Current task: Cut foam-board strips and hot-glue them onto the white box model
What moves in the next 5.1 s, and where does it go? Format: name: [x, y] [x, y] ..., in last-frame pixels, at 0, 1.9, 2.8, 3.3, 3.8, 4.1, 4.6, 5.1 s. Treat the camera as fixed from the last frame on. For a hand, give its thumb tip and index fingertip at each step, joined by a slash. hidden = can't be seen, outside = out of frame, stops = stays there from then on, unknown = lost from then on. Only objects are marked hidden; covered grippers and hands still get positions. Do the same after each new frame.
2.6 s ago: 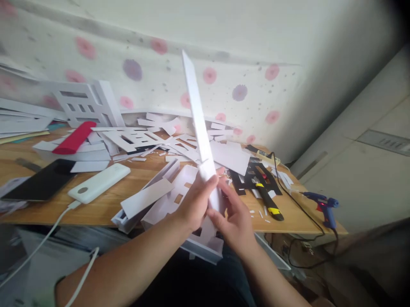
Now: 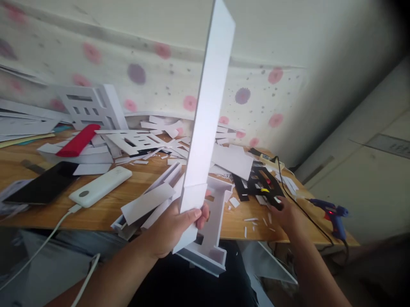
long white foam-board strip: [206, 128] [235, 125] [223, 179] [209, 165] [181, 182] [186, 189] [185, 194] [184, 196]
short white foam-board pieces: [190, 217] [193, 232] [204, 252] [178, 210] [159, 191] [156, 183] [154, 186] [151, 186]
yellow and black utility knife: [274, 200] [287, 181] [255, 155] [254, 175] [224, 203] [210, 215] [205, 224] [205, 222]
left hand: [204, 209]/[210, 197] [208, 236]/[220, 227] [216, 273]/[233, 272] [177, 201]/[182, 186] [156, 168]/[153, 172] [153, 169]/[154, 167] [147, 171]/[152, 169] [144, 174]/[146, 168]
right hand: [272, 203]/[276, 196] [278, 180]/[273, 178] [237, 156]/[241, 142] [237, 166]/[242, 166] [206, 198]/[211, 185] [196, 207]/[203, 192] [192, 216]/[197, 199] [195, 214]/[196, 199]

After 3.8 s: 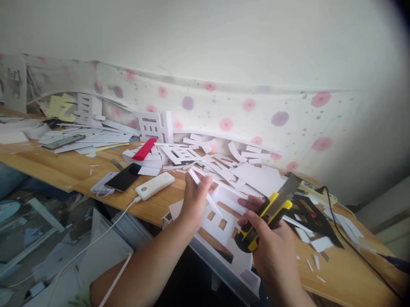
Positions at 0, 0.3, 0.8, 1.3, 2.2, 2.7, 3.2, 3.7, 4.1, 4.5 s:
long white foam-board strip: [224, 191] [228, 198] [228, 202] [227, 203] [223, 205] [222, 199] [224, 200] [246, 205] [282, 202] [251, 195]
short white foam-board pieces: [206, 194] [204, 188] [203, 190] [202, 189] [200, 191] [195, 189] [205, 193] [215, 197] [234, 212] [228, 229]
yellow and black utility knife: [268, 215] [256, 222] [251, 227] [252, 225] [248, 226] [251, 228] [254, 228] [254, 208] [278, 202] [284, 216]
left hand: [208, 175]/[202, 179] [205, 176]/[202, 175] [203, 177]/[201, 176] [201, 179]/[197, 175] [200, 181]/[197, 180] [202, 184]/[195, 175] unknown
right hand: [247, 209]/[250, 200] [238, 215]/[241, 205] [234, 221]/[236, 210] [238, 221]/[236, 209] [234, 220]/[233, 210] [242, 221]/[238, 212] [238, 221]/[241, 209] [240, 210]/[243, 203] [269, 211]/[273, 212] [279, 222]/[273, 206]

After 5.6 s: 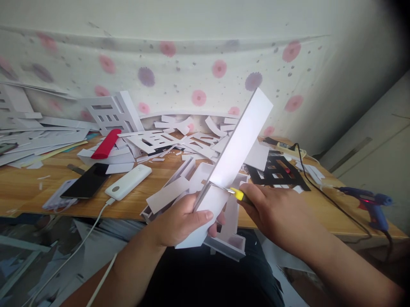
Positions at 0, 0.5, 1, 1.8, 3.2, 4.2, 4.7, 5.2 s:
long white foam-board strip: [227, 166] [215, 151] [218, 174] [224, 201] [247, 190] [272, 168] [284, 185] [284, 185]
short white foam-board pieces: [202, 217] [192, 211] [198, 224] [203, 239] [199, 230] [198, 202] [207, 203] [186, 187]
short white foam-board piece: hidden hidden hidden hidden hidden hidden [216, 192] [250, 187]
yellow and black utility knife: [240, 195] [274, 196] [263, 198] [280, 203] stops
left hand: [216, 211]/[222, 224] [203, 208]/[215, 218] [205, 220]/[219, 199] [206, 234]/[224, 218] [225, 228]/[224, 218] [204, 183]/[201, 172] [226, 208]/[215, 183] [176, 176]/[181, 171]
right hand: [243, 202]/[246, 200] [277, 204]/[280, 204] [264, 198]/[262, 186] [241, 200]/[234, 191] [256, 190]/[255, 188] [268, 167]/[272, 171] [214, 196]/[214, 172] [286, 183]/[276, 171]

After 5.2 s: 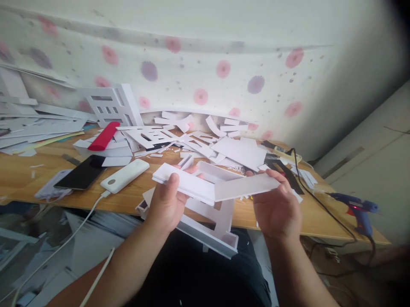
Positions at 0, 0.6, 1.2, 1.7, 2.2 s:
short white foam-board pieces: [184, 183] [188, 195] [208, 212] [192, 208] [192, 215]
short white foam-board piece: [247, 187] [254, 199] [223, 203] [246, 209] [203, 200]
left hand: [175, 171]/[180, 167] [173, 181]/[186, 176] [226, 229]/[218, 184] [191, 183]/[200, 182] [213, 223]/[211, 179]
right hand: [281, 184]/[272, 173] [279, 178]/[274, 174] [201, 210]/[211, 167] [262, 173]/[247, 161] [184, 186]/[190, 161]

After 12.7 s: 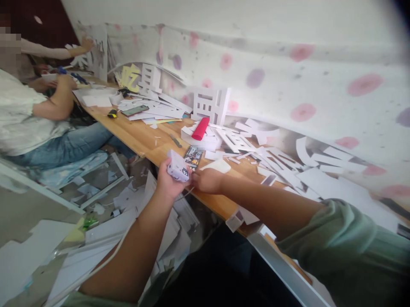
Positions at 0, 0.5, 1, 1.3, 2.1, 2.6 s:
lavender power bank: hidden [187, 170] [187, 172] [186, 173] [175, 162] [200, 166]
white charging cable: [183, 196] [193, 202] [192, 200] [193, 200] [186, 206] [215, 258]
right hand: [195, 187]/[193, 181] [201, 191]/[202, 191] [200, 192]/[201, 189] [200, 193]/[201, 189] [202, 189]/[197, 184] [234, 228]/[220, 214]

